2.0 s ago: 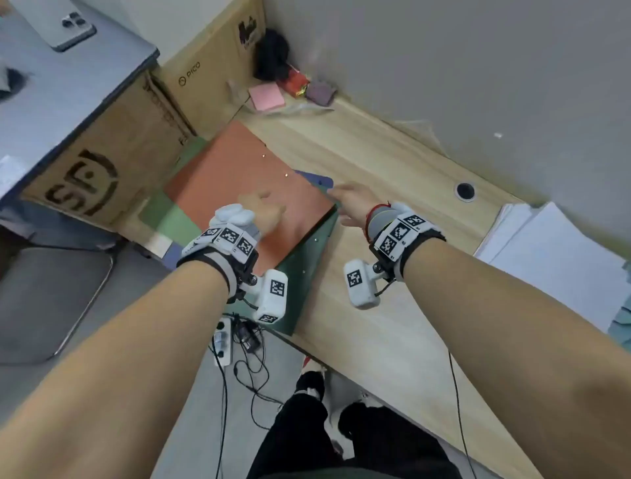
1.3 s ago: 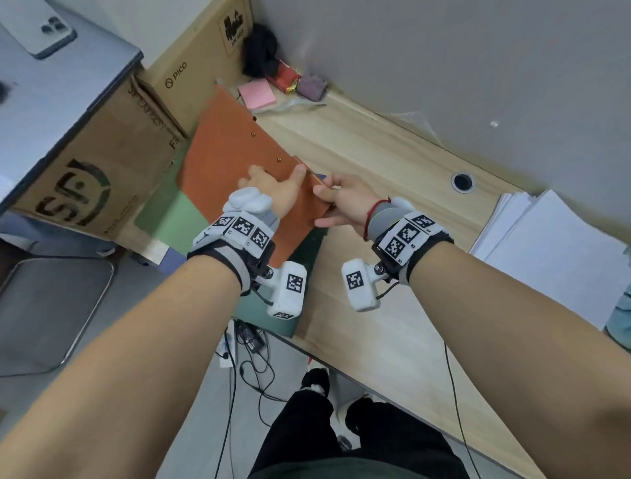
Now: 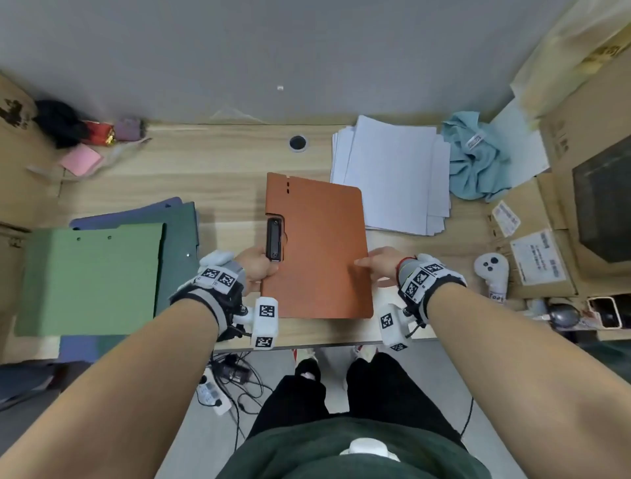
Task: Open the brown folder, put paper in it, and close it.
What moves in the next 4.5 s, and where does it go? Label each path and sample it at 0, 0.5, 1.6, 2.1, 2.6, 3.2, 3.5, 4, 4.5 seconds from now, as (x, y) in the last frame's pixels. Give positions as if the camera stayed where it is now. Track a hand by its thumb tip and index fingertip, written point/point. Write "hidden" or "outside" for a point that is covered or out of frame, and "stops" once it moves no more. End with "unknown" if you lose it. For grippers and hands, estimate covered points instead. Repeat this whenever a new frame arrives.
brown folder: (317, 247) (320, 260) (267, 257) (263, 257) stops
bunch of white paper sheets: (390, 176) (390, 176) (390, 176) (390, 176) (393, 171) (392, 170) (413, 146) (388, 110) (329, 177)
left hand: (274, 270)/(282, 256) (292, 284)/(274, 284) (172, 249)/(151, 221) (223, 207)/(221, 214) (363, 190)/(339, 174) (376, 171)/(359, 174) (395, 147)/(394, 135) (351, 135)/(349, 120) (298, 177)/(287, 164)
right hand: (353, 262)/(363, 266) (354, 261)/(366, 270) (290, 242)/(298, 260) (315, 230)/(318, 243) (406, 188)/(407, 191) (398, 197)/(402, 196) (416, 180)/(423, 182) (393, 156)/(395, 141) (348, 188)/(351, 169)

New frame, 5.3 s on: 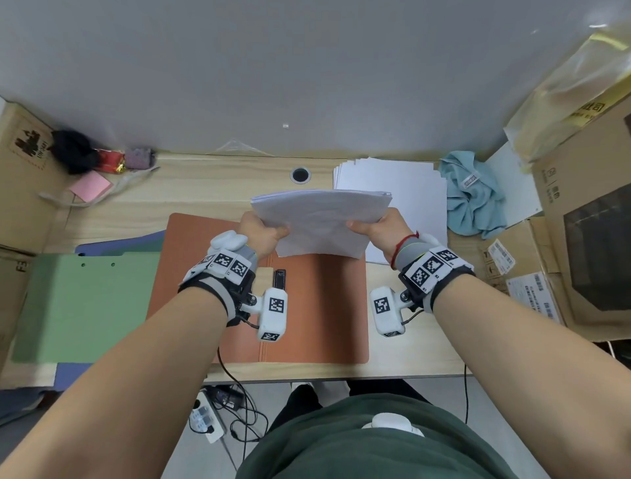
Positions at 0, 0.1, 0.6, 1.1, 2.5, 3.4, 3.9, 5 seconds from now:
bunch of white paper sheets: (320, 221) (322, 221) (325, 225) (330, 269) (326, 283) (321, 285) stops
left hand: (291, 227)/(282, 219) (293, 227)/(282, 219) (283, 220)/(280, 222) (270, 279)/(275, 272) (285, 289)/(281, 286) (287, 287)/(278, 286) (291, 288)/(277, 289) (202, 266)/(161, 258)
right hand: (346, 225)/(349, 213) (348, 228)/(350, 216) (346, 235)/(347, 232) (354, 272)/(372, 272) (347, 284)/(370, 279) (340, 288)/(362, 287) (344, 294)/(366, 299) (303, 286)/(313, 274)

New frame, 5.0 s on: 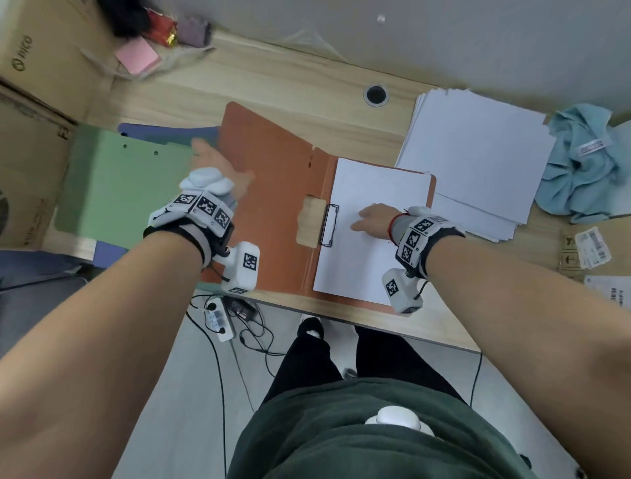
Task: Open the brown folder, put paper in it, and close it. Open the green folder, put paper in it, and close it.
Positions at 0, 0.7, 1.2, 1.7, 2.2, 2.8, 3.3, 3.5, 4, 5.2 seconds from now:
brown folder: (311, 212) (381, 232) (372, 235) (366, 235) (361, 232) (323, 200) (314, 151) (314, 149) (326, 129) (318, 110)
left hand: (250, 175)/(207, 155) (351, 197)/(357, 196) (328, 226)/(337, 216) (222, 198)/(220, 188) (298, 223)/(291, 213) (294, 202)/(279, 203) (291, 189)/(286, 147) (301, 182)/(270, 130) (304, 137)/(264, 126) (184, 167)/(167, 152)
right hand: (353, 223)/(364, 213) (427, 182)/(434, 179) (397, 231)/(397, 231) (360, 204)/(382, 191) (379, 222)/(413, 228) (343, 184)/(354, 187) (353, 128)/(370, 124) (345, 139)/(360, 146) (356, 114)/(364, 117) (227, 145)/(229, 142)

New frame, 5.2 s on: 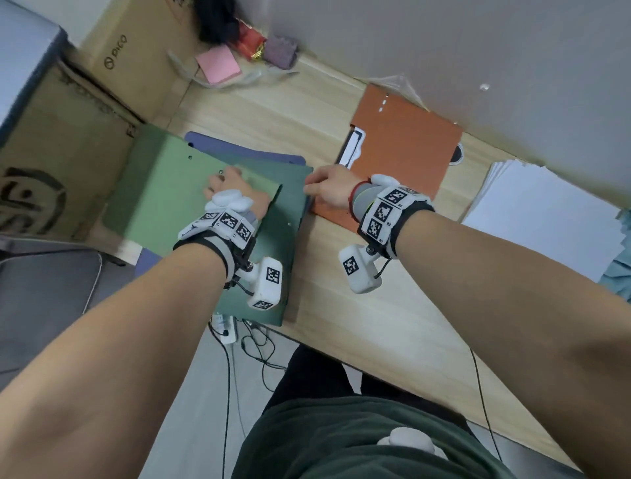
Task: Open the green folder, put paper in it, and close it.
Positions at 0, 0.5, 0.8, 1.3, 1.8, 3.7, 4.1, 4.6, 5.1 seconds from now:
light green folder with black interior: (182, 193) (193, 204) (211, 193) (387, 152) (473, 256) (385, 282) (378, 285) (391, 289) (378, 275)
bunch of white paper sheets: (550, 219) (550, 219) (550, 219) (550, 219) (550, 219) (550, 219) (550, 219) (550, 219) (522, 230)
left hand: (253, 197)/(238, 177) (239, 258)/(214, 240) (245, 212)/(219, 222) (431, 155)/(403, 168) (427, 251)/(429, 252) (324, 213)/(323, 173) (307, 256)/(304, 234) (475, 258)/(481, 244) (476, 277)/(492, 261)
right hand: (305, 188)/(305, 183) (254, 216)/(269, 187) (273, 220)/(277, 218) (404, 226)/(434, 212) (511, 279)/(510, 283) (417, 290)/(420, 294) (420, 300)/(420, 299) (541, 284)/(536, 286) (545, 287)/(533, 294)

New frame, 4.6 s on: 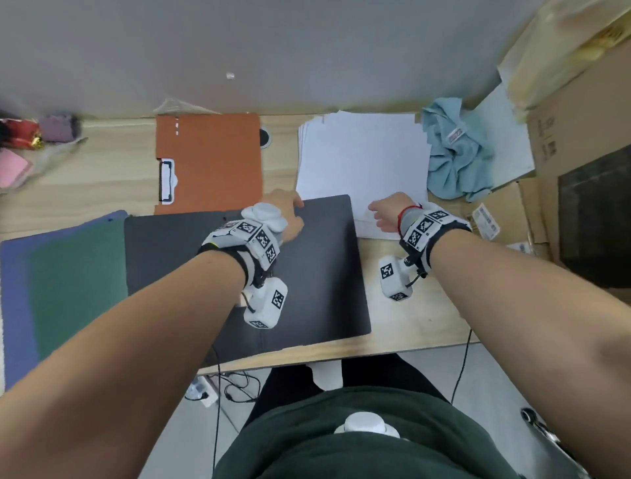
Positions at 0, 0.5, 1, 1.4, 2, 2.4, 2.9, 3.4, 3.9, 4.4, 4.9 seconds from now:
light green folder with black interior: (251, 281) (248, 273) (239, 284) (235, 292) (240, 296) stops
bunch of white paper sheets: (365, 170) (364, 165) (363, 165) (360, 157) (358, 149) (360, 142) (311, 145) (291, 178) (296, 188) (300, 199) (310, 255)
left hand: (295, 218)/(300, 204) (323, 230)/(337, 209) (314, 227)/(319, 210) (308, 221)/(314, 209) (316, 224)/(327, 202) (320, 212)/(324, 188) (290, 170)/(247, 140) (252, 187)/(236, 169) (264, 189)/(248, 181) (251, 212)/(243, 205) (253, 251)/(255, 251)
right hand: (368, 209)/(372, 211) (380, 209)/(388, 217) (370, 203)/(380, 211) (368, 185)/(377, 198) (362, 174)/(365, 187) (361, 166)/(362, 169) (341, 161)/(334, 150) (332, 195)/(324, 169) (330, 193)/(329, 171) (329, 216)/(332, 203) (326, 260)/(344, 247)

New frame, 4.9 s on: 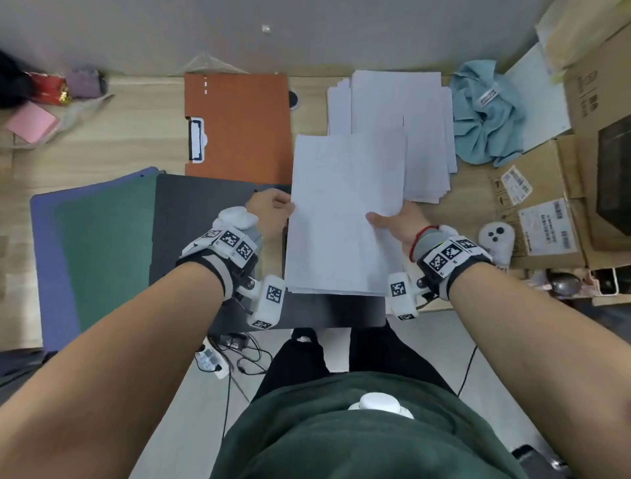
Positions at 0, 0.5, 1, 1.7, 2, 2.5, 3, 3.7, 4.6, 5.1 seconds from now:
light green folder with black interior: (266, 252) (267, 252) (272, 244) (267, 242) (267, 241) (268, 243) (272, 245) (263, 244) (335, 243) (320, 221)
bunch of white paper sheets: (345, 212) (353, 240) (343, 234) (333, 237) (333, 238) (333, 239) (335, 241) (328, 243) hidden hidden
left hand: (291, 206)/(292, 206) (301, 259)/(274, 243) (296, 246)/(284, 248) (288, 247)/(286, 240) (293, 245)/(288, 241) (293, 246)/(285, 242) (288, 242)/(267, 234) (193, 220)/(161, 232) (312, 251)/(286, 251) (312, 224)/(268, 241)
right hand: (362, 216)/(376, 208) (372, 239)/(392, 237) (365, 234)/(381, 232) (353, 236)/(372, 233) (353, 236)/(375, 232) (352, 237)/(374, 231) (370, 229)/(375, 223) (290, 235)/(296, 222) (369, 218)/(373, 219) (351, 195)/(348, 185)

